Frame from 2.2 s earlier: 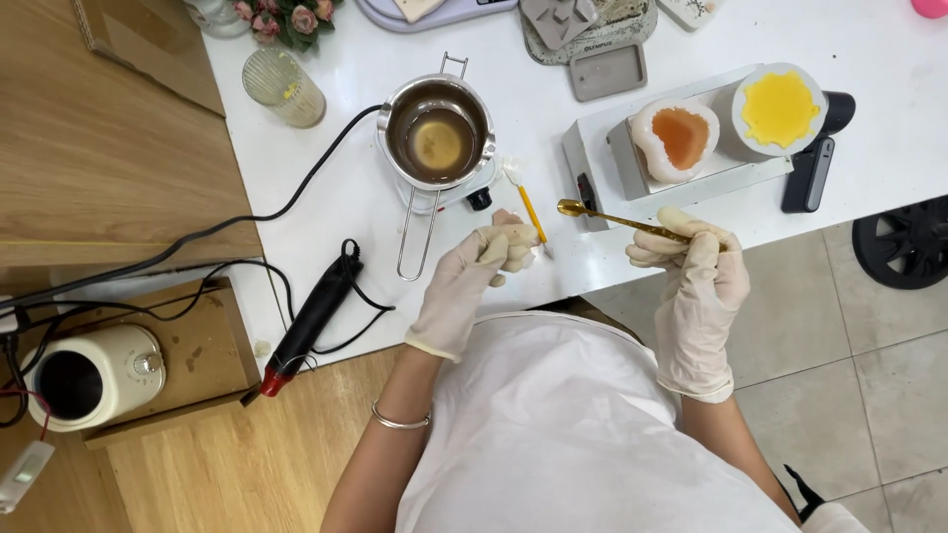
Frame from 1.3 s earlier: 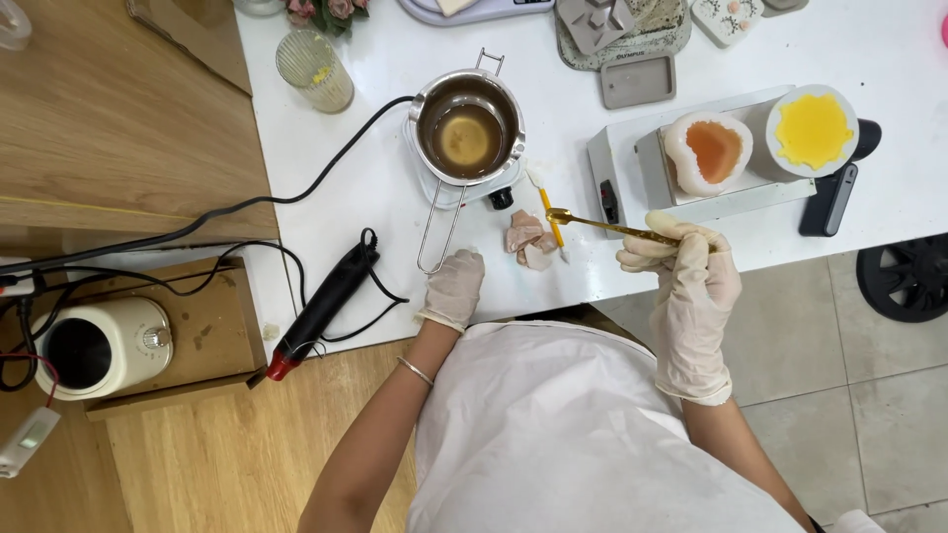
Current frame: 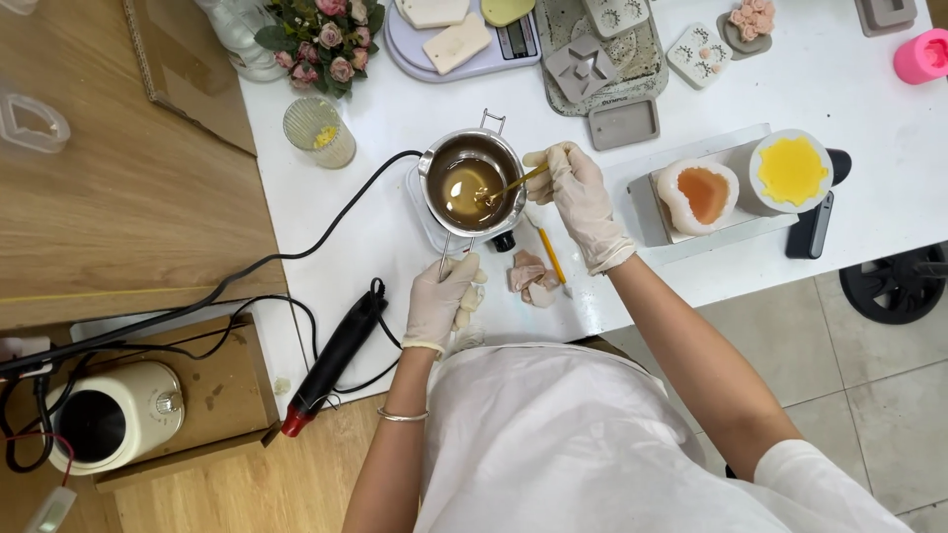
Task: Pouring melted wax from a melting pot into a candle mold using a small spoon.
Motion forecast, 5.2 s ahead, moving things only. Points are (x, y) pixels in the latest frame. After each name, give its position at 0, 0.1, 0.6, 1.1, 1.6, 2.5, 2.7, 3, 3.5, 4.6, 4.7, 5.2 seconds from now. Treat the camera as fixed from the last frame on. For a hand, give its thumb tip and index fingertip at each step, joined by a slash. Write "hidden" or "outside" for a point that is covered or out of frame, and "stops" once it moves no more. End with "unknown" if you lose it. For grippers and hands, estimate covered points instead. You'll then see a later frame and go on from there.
small gold spoon: (520, 181) (516, 185) (522, 182) (659, 160) (788, 202) (612, 183) (532, 186) (527, 185) (526, 186) (750, 188) (759, 192) (770, 185)
steel melting pot with wire handle: (472, 185) (475, 183) (471, 181) (487, 184) (501, 188) (490, 200) (482, 190) (491, 187) stops
right hand: (555, 146)/(533, 163) (555, 147)/(531, 165) (580, 146)/(549, 163) (750, 135)/(699, 145) (890, 195)/(842, 196) (692, 162)/(645, 168) (581, 154)/(552, 166) (568, 146)/(547, 166) (579, 147)/(551, 168) (840, 182)/(799, 180) (839, 185)/(805, 183) (874, 178)/(823, 181)

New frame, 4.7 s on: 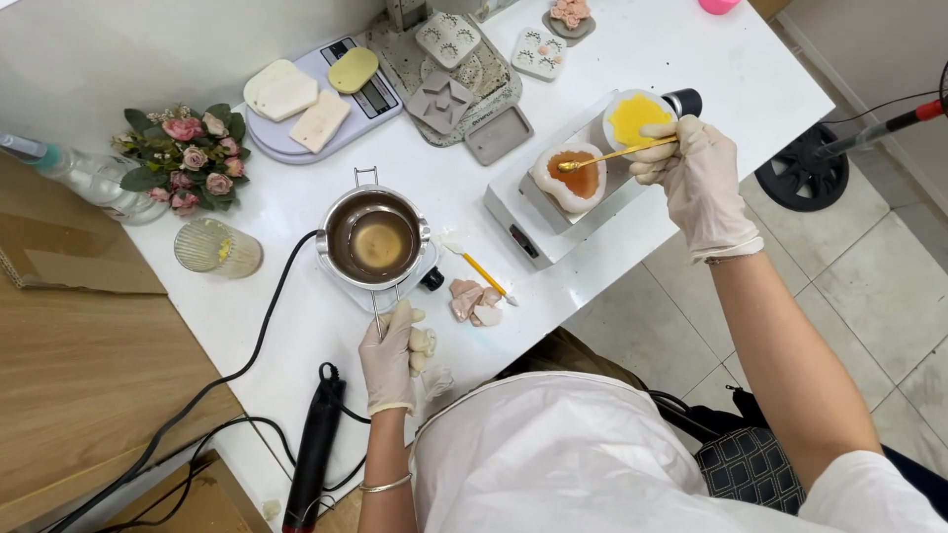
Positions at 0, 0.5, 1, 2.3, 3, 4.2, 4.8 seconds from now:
small gold spoon: (619, 152) (623, 145) (489, 173) (433, 207) (586, 145) (529, 158) (430, 227)
right hand: (679, 123)/(653, 131) (701, 107)/(663, 125) (551, 124)/(516, 148) (473, 158)/(452, 184) (644, 115)/(611, 126) (600, 105)/(557, 131) (452, 185)/(439, 207)

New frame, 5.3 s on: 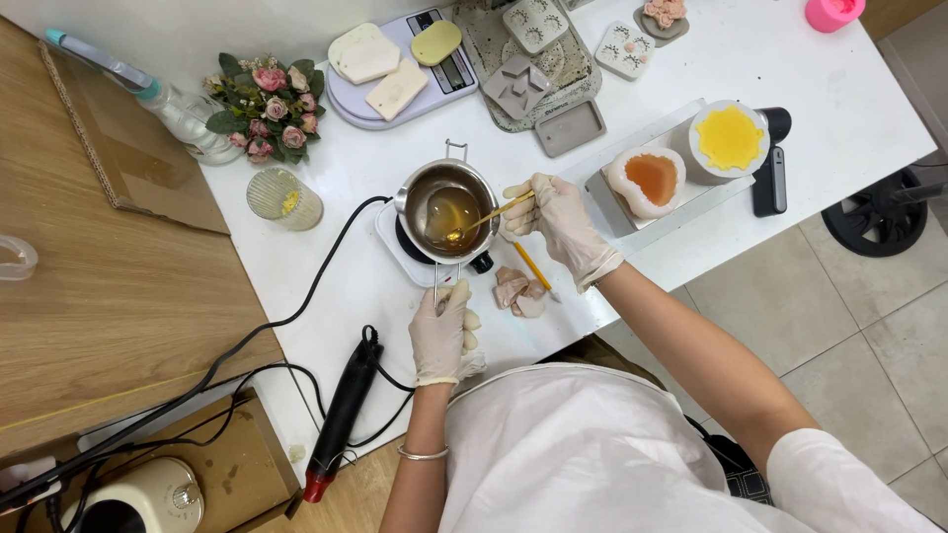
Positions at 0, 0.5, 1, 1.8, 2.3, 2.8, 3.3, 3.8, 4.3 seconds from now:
small gold spoon: (495, 215) (562, 173) (702, 168) (722, 157) (522, 183) (496, 212) (493, 211) (531, 181) (688, 147)
right hand: (537, 172)/(514, 194) (628, 132)/(590, 152) (782, 149)/(744, 150) (823, 132)/(779, 150) (590, 142)/(554, 163) (526, 175)/(508, 197) (533, 171)/(511, 193) (594, 138)/(560, 160) (769, 124)/(732, 130)

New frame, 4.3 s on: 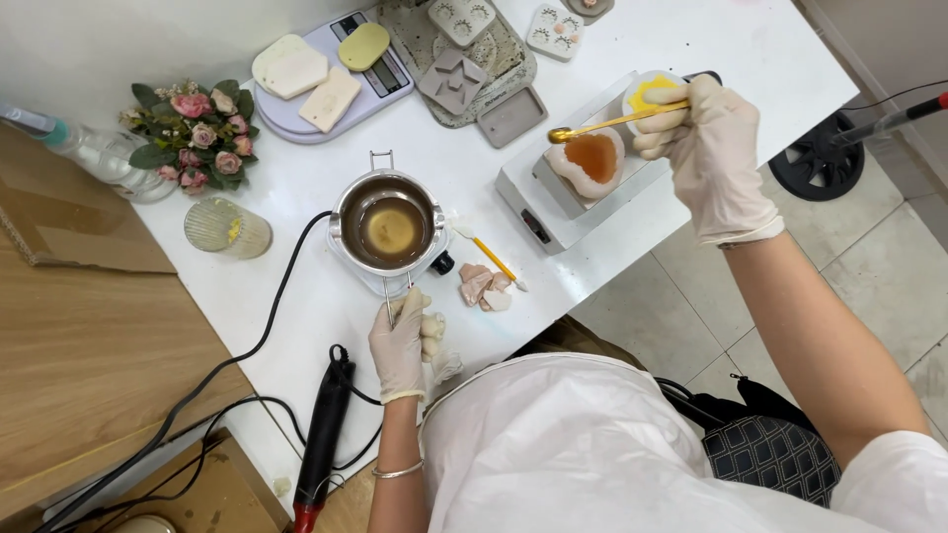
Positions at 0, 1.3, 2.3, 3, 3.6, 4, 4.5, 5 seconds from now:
small gold spoon: (619, 120) (439, 209) (437, 211) (606, 127) (635, 131) (629, 122) (427, 208) (431, 216)
right hand: (693, 86)/(658, 97) (478, 170)/(457, 191) (478, 165)/(456, 188) (676, 90)/(642, 104) (713, 96)/(675, 112) (737, 74)/(681, 103) (456, 166)/(440, 188) (457, 169)/(444, 194)

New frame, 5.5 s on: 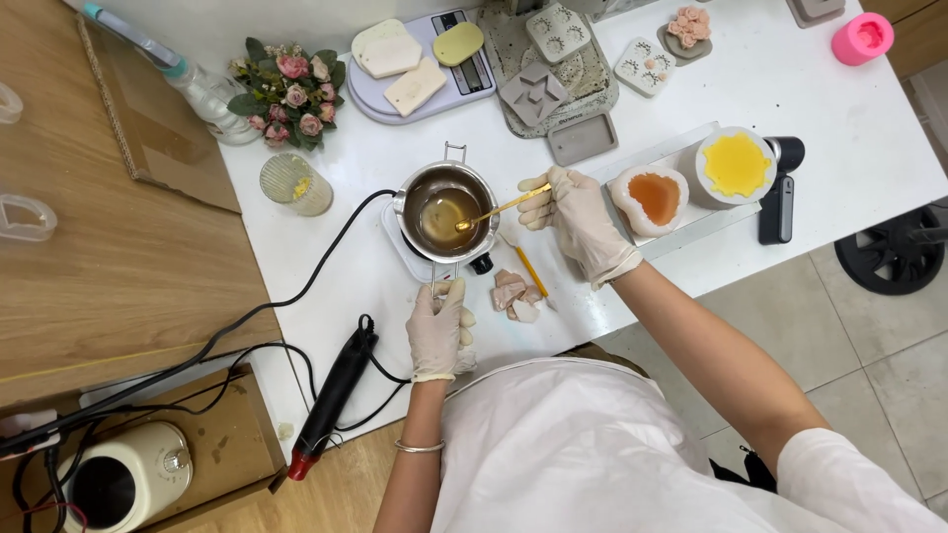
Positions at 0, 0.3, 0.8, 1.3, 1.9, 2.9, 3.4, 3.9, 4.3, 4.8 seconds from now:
small gold spoon: (507, 206) (548, 182) (703, 178) (729, 194) (700, 184) (499, 216) (518, 199) (651, 170) (722, 181) (725, 181)
right hand: (555, 166)/(529, 186) (617, 143)/(577, 164) (790, 165)/(751, 167) (816, 187)/(775, 187) (812, 158)/(755, 174) (540, 179)/(518, 201) (573, 166)/(543, 185) (723, 152)/(680, 160) (804, 173)/(765, 174) (810, 171)/(771, 175)

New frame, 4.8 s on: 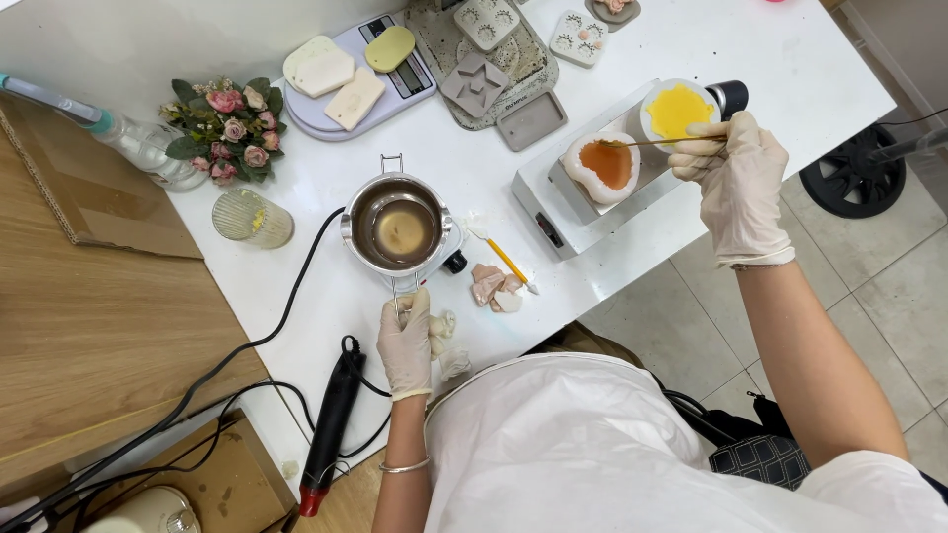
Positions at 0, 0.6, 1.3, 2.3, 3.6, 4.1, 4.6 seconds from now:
small gold spoon: (661, 142) (623, 144) (442, 213) (476, 191) (659, 145) (629, 137) (439, 211)
right hand: (739, 119)/(703, 129) (722, 103)/(677, 126) (471, 169)/(458, 192) (525, 151)/(497, 169) (742, 113)/(703, 134) (728, 98)/(677, 129) (467, 171)/(450, 194)

